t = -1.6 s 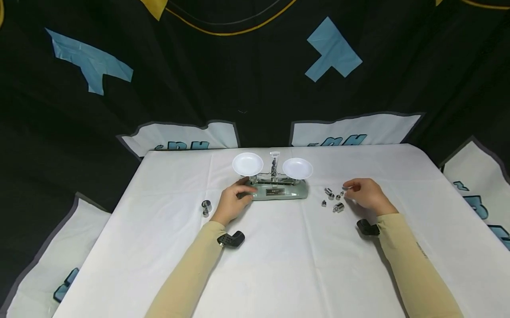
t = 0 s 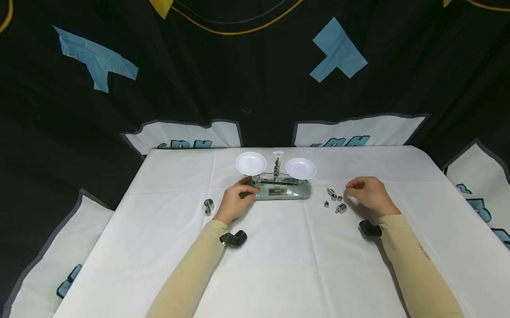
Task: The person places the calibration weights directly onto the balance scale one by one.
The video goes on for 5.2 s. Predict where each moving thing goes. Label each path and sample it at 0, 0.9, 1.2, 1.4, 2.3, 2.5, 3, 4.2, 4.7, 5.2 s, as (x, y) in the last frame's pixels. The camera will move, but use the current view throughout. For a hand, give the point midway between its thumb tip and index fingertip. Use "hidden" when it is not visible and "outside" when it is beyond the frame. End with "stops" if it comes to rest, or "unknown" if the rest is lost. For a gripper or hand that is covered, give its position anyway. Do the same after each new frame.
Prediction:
small silver calibration weight: (345, 192) (346, 174) (336, 169) (330, 164) (303, 162) (301, 163) (295, 166) (288, 168) stops
right hand: (339, 190) (338, 173) (328, 168) (321, 164) (296, 161) (294, 162) (289, 165) (282, 169) stops

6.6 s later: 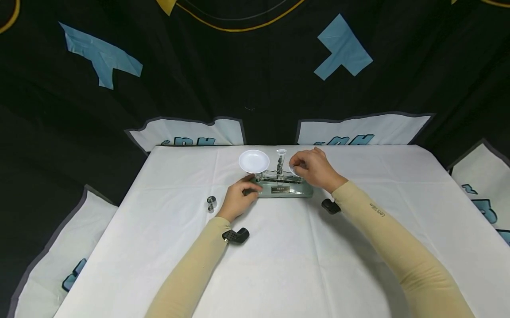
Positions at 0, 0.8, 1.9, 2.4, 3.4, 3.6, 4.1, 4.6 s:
right hand: (287, 168) (287, 167) (340, 172) (340, 195) (335, 208) stops

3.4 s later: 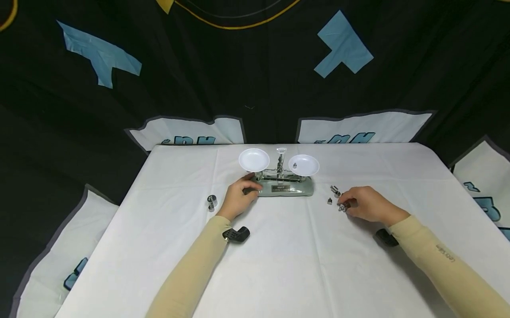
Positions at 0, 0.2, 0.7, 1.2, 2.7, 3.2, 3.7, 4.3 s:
large silver calibration weight: (344, 206) (344, 206) (343, 206) (343, 205) (332, 165) (314, 155) (305, 159) (303, 161)
right hand: (336, 207) (336, 208) (334, 209) (334, 208) (323, 167) (307, 158) (298, 160) (296, 163)

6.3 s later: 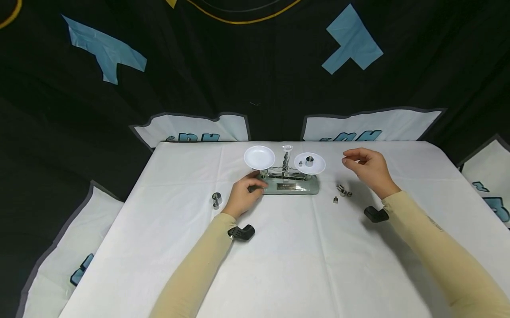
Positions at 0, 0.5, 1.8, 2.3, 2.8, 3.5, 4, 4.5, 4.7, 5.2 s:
medium silver calibration weight: (349, 194) (349, 194) (349, 194) (349, 194) (348, 193) (347, 192) (353, 179) (349, 169) (345, 165) (333, 157)
right hand: (336, 156) (354, 165) (342, 191) (340, 192) (340, 191) (340, 191) (343, 179) (340, 169) (337, 165) (324, 157)

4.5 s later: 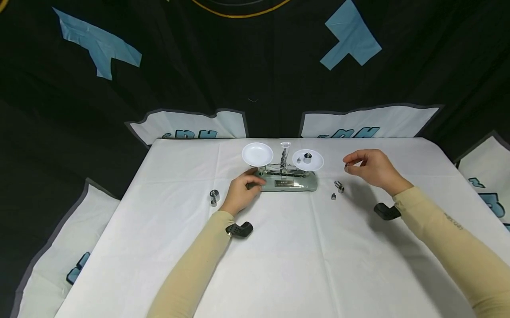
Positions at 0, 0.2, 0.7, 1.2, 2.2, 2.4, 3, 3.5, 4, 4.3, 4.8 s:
medium silver calibration weight: (347, 166) (343, 162) (331, 154) (317, 151) (311, 158) stops
right hand: (338, 166) (335, 162) (322, 154) (309, 152) (307, 158) (306, 159) (305, 158) (306, 158) (320, 150) (338, 149) (349, 159)

